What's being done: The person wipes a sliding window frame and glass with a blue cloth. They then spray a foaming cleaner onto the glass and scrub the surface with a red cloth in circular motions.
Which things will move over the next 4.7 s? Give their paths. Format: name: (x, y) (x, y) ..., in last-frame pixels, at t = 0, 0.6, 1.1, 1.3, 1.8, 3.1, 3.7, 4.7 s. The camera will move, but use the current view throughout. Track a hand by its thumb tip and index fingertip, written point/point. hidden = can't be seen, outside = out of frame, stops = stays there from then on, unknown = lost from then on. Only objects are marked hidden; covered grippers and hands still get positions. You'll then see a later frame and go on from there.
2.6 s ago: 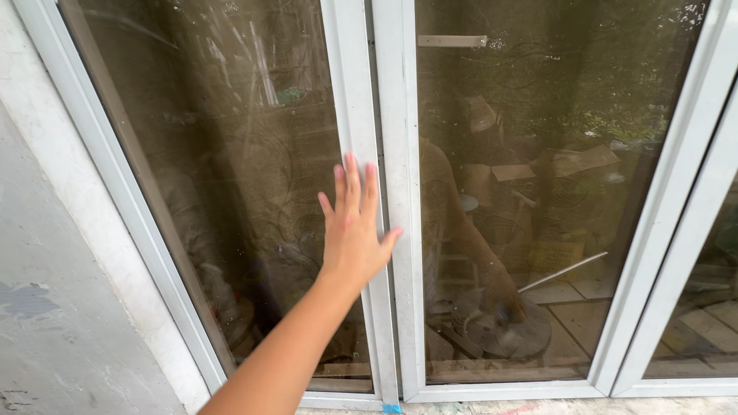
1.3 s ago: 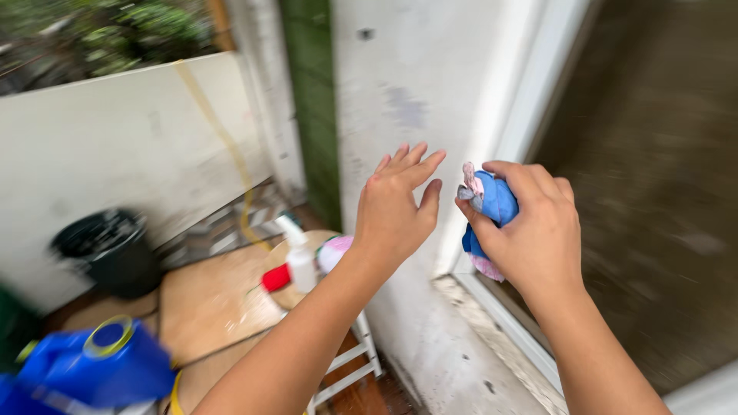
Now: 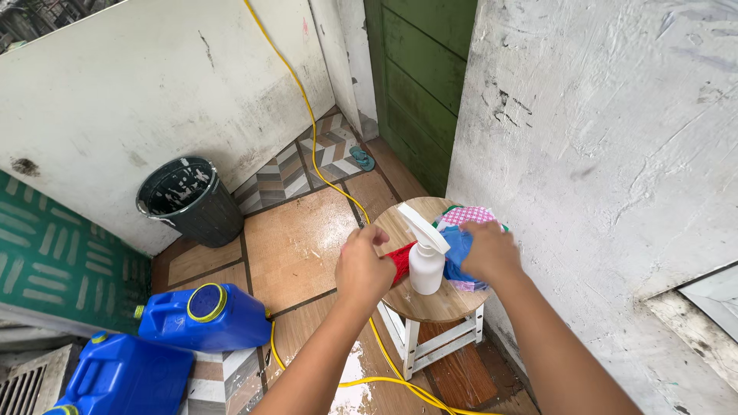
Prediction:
blue cloth: (459, 251) (433, 234) (433, 234) (433, 234) hidden hidden hidden hidden
white spray bottle: (426, 258) (403, 242) (449, 268) (513, 323) outside hidden hidden hidden
red mesh cloth: (398, 263) (383, 255) (422, 233) (472, 268) outside hidden hidden hidden
left hand: (381, 262)/(382, 242) (374, 275)/(367, 255) (418, 265)/(421, 233) (470, 304)/(476, 259) outside unknown
right hand: (460, 272)/(463, 225) (391, 229)/(400, 223) (449, 227)/(451, 216) (536, 275)/(541, 252) unknown

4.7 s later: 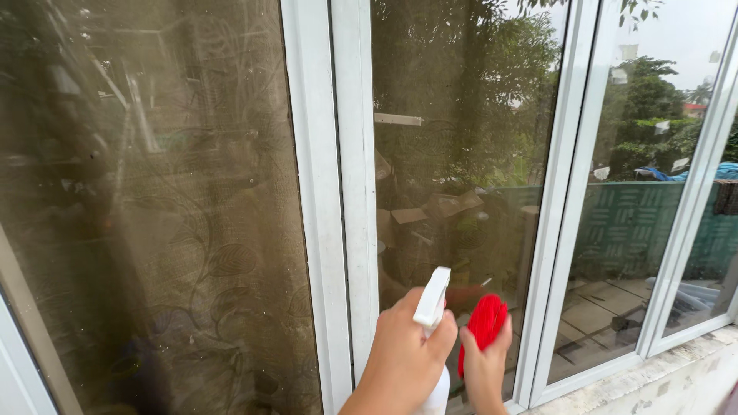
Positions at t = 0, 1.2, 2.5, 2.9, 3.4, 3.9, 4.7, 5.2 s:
white spray bottle: (430, 357) (393, 358) (458, 372) (491, 369) (483, 374) (412, 381) (388, 380) (403, 387)
red mesh cloth: (483, 329) (493, 310) (544, 357) (618, 402) (617, 361) (552, 333) (496, 320) (508, 326)
left hand: (449, 313)/(441, 313) (408, 303)/(397, 318) (474, 340)/(464, 352) (504, 329)/(497, 343) (496, 329)/(487, 349) (423, 342)/(417, 362) (396, 330)/(393, 346) (411, 334)/(409, 347)
right hand: (466, 329)/(508, 316) (475, 303)/(515, 295) (527, 352)/(588, 348) (608, 378)/(690, 387) (592, 355)/(675, 348) (533, 332)/(594, 309) (480, 322)/(526, 289) (491, 326)/(538, 295)

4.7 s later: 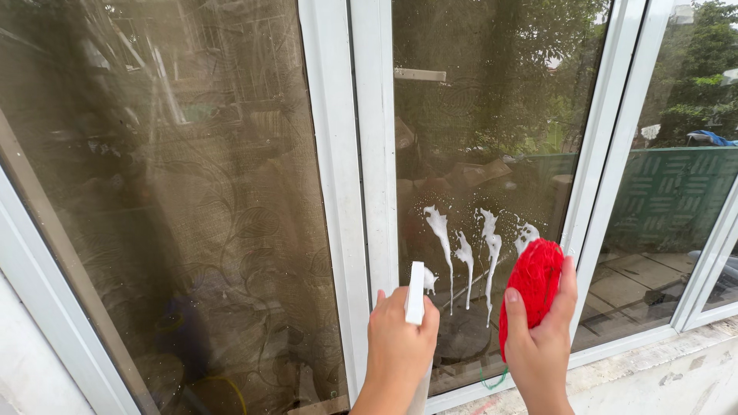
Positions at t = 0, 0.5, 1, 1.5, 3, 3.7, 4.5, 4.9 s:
white spray bottle: (414, 346) (428, 354) (455, 399) outside outside (523, 413) outside outside
red mesh cloth: (532, 294) (545, 301) (570, 340) (575, 368) outside (633, 391) (592, 394) (552, 386)
left hand: (423, 298)/(419, 314) (439, 303)/(436, 316) (468, 349)/(465, 360) (466, 361)/(461, 375) outside (544, 363)/(532, 372) (505, 398)/(495, 403) (463, 397)/(456, 404)
right hand: (514, 295)/(569, 263) (526, 300)/(583, 270) (551, 336)/(608, 310) (559, 359)/(612, 336) outside/(709, 409) (615, 396)/(681, 370) (576, 397)/(632, 370) (537, 391)/(585, 362)

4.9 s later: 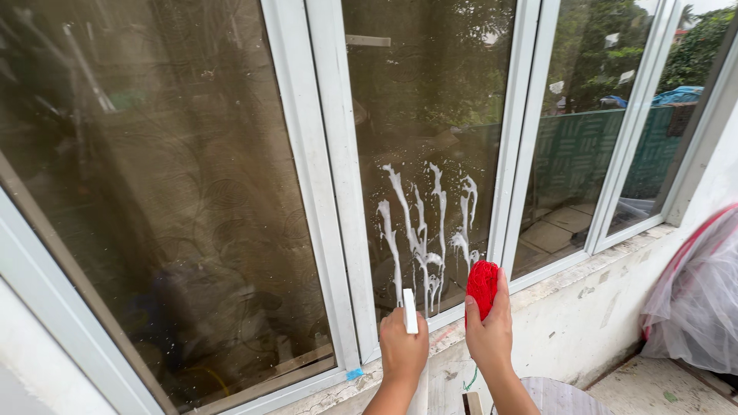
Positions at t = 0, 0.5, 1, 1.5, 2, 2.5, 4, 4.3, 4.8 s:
white spray bottle: (412, 357) (377, 315) (377, 380) (385, 371) (423, 352) (447, 315) (432, 169) (427, 170) (389, 180)
red mesh cloth: (481, 292) (448, 290) (440, 303) (441, 301) (466, 298) (508, 287) (509, 199) (486, 210) (461, 238)
left hand: (417, 315)/(413, 322) (379, 270)/(376, 280) (382, 342)/(377, 347) (391, 331)/(386, 336) (432, 313)/(424, 316) (457, 267)/(451, 274) (460, 81)/(448, 98) (450, 79)/(439, 95) (407, 93)/(397, 109)
right hand: (470, 298)/(503, 270) (439, 298)/(469, 266) (430, 312)/(458, 280) (433, 308)/(461, 277) (454, 307)/(486, 277) (495, 288)/(538, 260) (499, 192)/(544, 156) (477, 209)/(514, 178) (455, 236)/(484, 208)

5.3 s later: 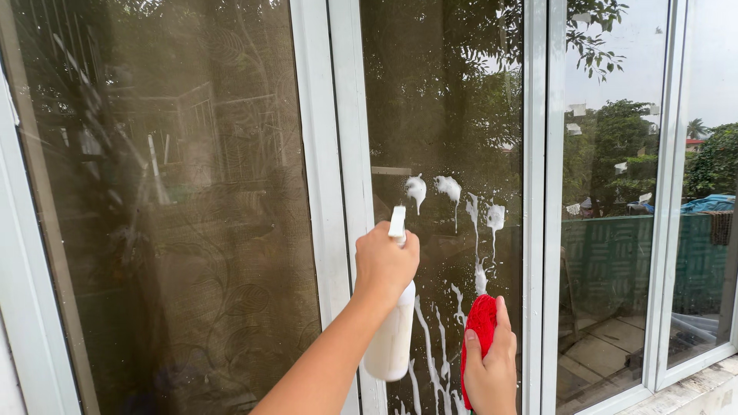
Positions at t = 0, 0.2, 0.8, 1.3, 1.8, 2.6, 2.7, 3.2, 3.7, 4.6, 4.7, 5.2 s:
white spray bottle: (391, 311) (390, 323) (391, 352) (439, 357) (435, 323) (424, 254) (419, 250) (395, 234) (381, 237) (402, 221) (406, 217) (431, 212)
red mesh cloth: (480, 341) (480, 344) (471, 380) (485, 369) (499, 290) (503, 229) (504, 220) (498, 197) (497, 203) (504, 238) (510, 218) (534, 214)
left hand: (408, 232)/(400, 245) (404, 246)/(398, 260) (406, 283)/(399, 295) (457, 281)/(450, 295) (456, 248)/(447, 259) (446, 174)/(435, 192) (443, 164)/(430, 179) (417, 141)/(406, 158) (401, 140)/(393, 159) (427, 125)/(419, 146) (433, 126)/(424, 145) (461, 119)/(451, 134)
right hand: (474, 332)/(504, 301) (472, 339)/(505, 308) (465, 382)/(497, 351) (477, 366)/(511, 335) (487, 294)/(523, 259) (494, 212)/(534, 167) (495, 204)/(535, 158) (487, 174)/(537, 129) (487, 182)/(532, 132) (494, 215)/(531, 172) (499, 196)/(537, 154) (527, 188)/(570, 144)

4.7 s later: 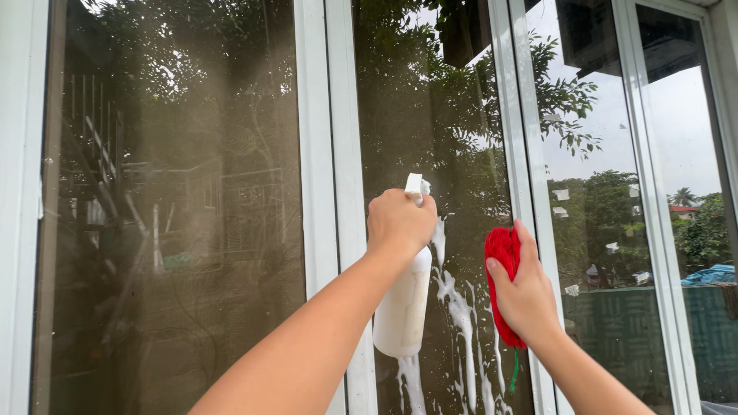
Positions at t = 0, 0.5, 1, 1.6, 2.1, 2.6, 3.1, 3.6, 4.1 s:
white spray bottle: (404, 284) (428, 278) (435, 286) (439, 300) (445, 311) (443, 329) (458, 282) (463, 250) (452, 233)
red mesh cloth: (504, 284) (526, 280) (540, 269) (549, 277) (550, 280) (550, 286) (564, 272) (564, 256) (562, 237)
left hand: (424, 199)/(418, 216) (448, 194)/(441, 207) (457, 203)/(451, 219) (464, 216)/(458, 226) (469, 224)/(463, 235) (473, 245)/(466, 250) (475, 198)/(468, 212) (487, 166)/(480, 179) (474, 153)/(467, 168)
right hand: (491, 263)/(521, 223) (516, 255)/(549, 214) (531, 245)/(564, 204) (538, 251)/(571, 208) (537, 253)/(570, 208) (539, 260)/(572, 215) (552, 247)/(587, 201) (554, 231)/(589, 184) (552, 213)/(588, 165)

